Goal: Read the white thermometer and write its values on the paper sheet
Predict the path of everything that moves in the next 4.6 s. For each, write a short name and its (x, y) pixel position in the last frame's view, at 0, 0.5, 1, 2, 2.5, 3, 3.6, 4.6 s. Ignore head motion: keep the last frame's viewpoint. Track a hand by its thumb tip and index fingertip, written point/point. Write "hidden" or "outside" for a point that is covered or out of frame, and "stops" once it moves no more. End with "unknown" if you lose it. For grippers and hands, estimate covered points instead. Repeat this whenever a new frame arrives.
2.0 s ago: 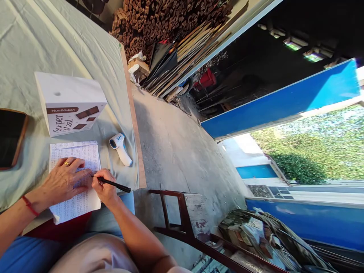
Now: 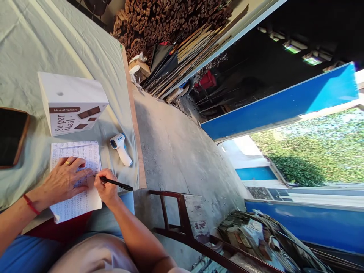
white infrared thermometer: (121, 149) (121, 149) (117, 144) (93, 145) (91, 147) (90, 148) (122, 147) (124, 150)
black pen: (115, 183) (113, 176) (77, 157) (77, 157) (77, 157) (77, 157) (77, 157) (130, 178)
white Super Meal box: (73, 105) (73, 105) (71, 108) (70, 114) (70, 115) (69, 115) (73, 114) (72, 110)
left hand: (84, 182)/(91, 172) (79, 163)/(78, 157) (57, 130)/(35, 106) (51, 124)/(47, 117) (49, 126)/(47, 117) (56, 131)/(44, 113) (60, 135)/(45, 116) (92, 178)/(96, 169)
right hand: (98, 177)/(97, 179) (107, 165)/(103, 163) (109, 156)/(110, 146) (95, 152)/(87, 161) unknown

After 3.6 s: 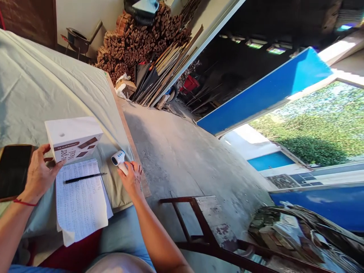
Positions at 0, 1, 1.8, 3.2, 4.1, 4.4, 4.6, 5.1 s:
black pen: (85, 178) (127, 189) (122, 190) stops
left hand: (64, 160)/(50, 146) (97, 196)/(100, 187) stops
right hand: (120, 169)/(122, 164) (107, 190)/(107, 191) stops

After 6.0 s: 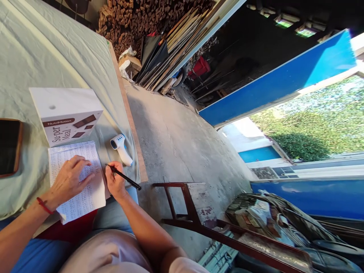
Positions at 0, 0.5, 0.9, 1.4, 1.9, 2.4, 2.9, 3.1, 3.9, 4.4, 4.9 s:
white infrared thermometer: (121, 149) (121, 149) (118, 147) (81, 142) (79, 142) (80, 144) (115, 146) (117, 150) stops
black pen: (123, 176) (79, 154) (66, 156) (66, 156) (66, 156) (66, 156) (66, 156) (74, 158) (109, 176) (107, 174) (105, 176)
white Super Meal box: (67, 115) (68, 117) (57, 116) (57, 115) (56, 114) (55, 114) (53, 110) (60, 114) stops
left hand: (90, 172)/(91, 165) (57, 143)/(42, 122) (47, 133)/(33, 123) (45, 133)/(38, 126) (46, 133)/(39, 125) (48, 134)/(34, 124) (51, 137)/(33, 125) (52, 138)/(36, 128) (83, 180)/(87, 163) stops
right hand: (109, 167)/(107, 166) (99, 157)/(94, 153) (117, 154)/(120, 148) (83, 147)/(83, 157) (80, 146)/(83, 156) (84, 146)/(82, 157) (114, 153)/(117, 145) (101, 159)/(98, 154) (98, 175)/(97, 175) (95, 174)/(94, 176) (94, 174)/(94, 177)

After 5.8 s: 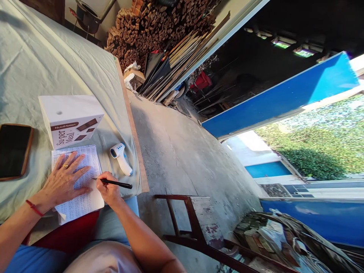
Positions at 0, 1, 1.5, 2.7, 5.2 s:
black pen: (113, 182) (114, 183) (114, 183) (97, 188) (69, 180)
paper sheets with handwritten table: (77, 183) (77, 183) (77, 183) (65, 177) (62, 181)
left hand: (87, 185)/(90, 169) (86, 185)/(92, 175) (86, 185)/(92, 176) (69, 167)/(67, 157) (56, 145)/(51, 131)
right hand: (98, 180)/(98, 182) (99, 180)/(99, 182) (99, 180)/(99, 181) (97, 175)/(92, 166) (115, 160)/(121, 154)

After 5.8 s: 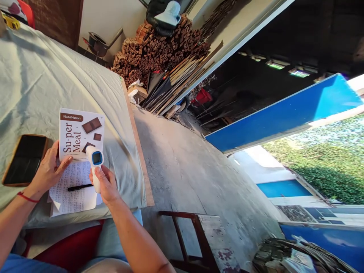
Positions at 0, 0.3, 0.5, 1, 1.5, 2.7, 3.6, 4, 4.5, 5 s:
white infrared thermometer: (96, 165) (96, 165) (94, 166) (100, 177) (121, 165) (123, 169) stops
black pen: (83, 187) (83, 187) (83, 187) (83, 187) (83, 187) (124, 181) (113, 180) stops
white Super Meal box: (81, 136) (81, 136) (81, 136) (81, 138) (90, 138) (84, 140) stops
paper sheets with handwritten table: (75, 188) (75, 188) (75, 188) (75, 188) (75, 188) (75, 183) (74, 180) stops
left hand: (72, 157)/(68, 145) (72, 157)/(67, 144) (72, 158)/(67, 144) (73, 159)/(67, 144) (75, 162)/(62, 140) (81, 187)/(83, 190) (88, 194)/(91, 185) stops
right hand: (98, 167)/(94, 175) (98, 167)/(91, 175) (96, 168)/(89, 174) (105, 176)/(95, 187) (119, 172)/(124, 165) (106, 178)/(105, 178) (97, 180)/(96, 183) stops

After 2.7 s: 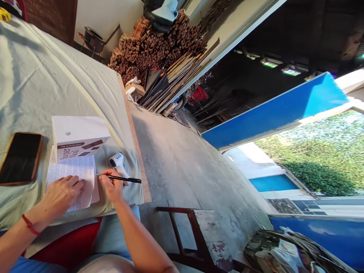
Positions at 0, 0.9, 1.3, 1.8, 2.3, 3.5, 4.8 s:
black pen: (120, 178) (109, 178) (110, 178) (109, 179) (110, 178) (111, 179) (98, 190)
left hand: (78, 186)/(80, 188) (85, 192)/(89, 183) (85, 192)/(89, 182) (85, 192)/(89, 181) (85, 193)/(90, 182) (85, 192)/(89, 182) (63, 204)/(67, 174)
right hand: (103, 176)/(102, 176) (94, 178)/(93, 181) (95, 178)/(94, 181) (95, 178)/(94, 181) (97, 177)/(95, 180) (97, 178)/(96, 180) (93, 180)/(96, 173)

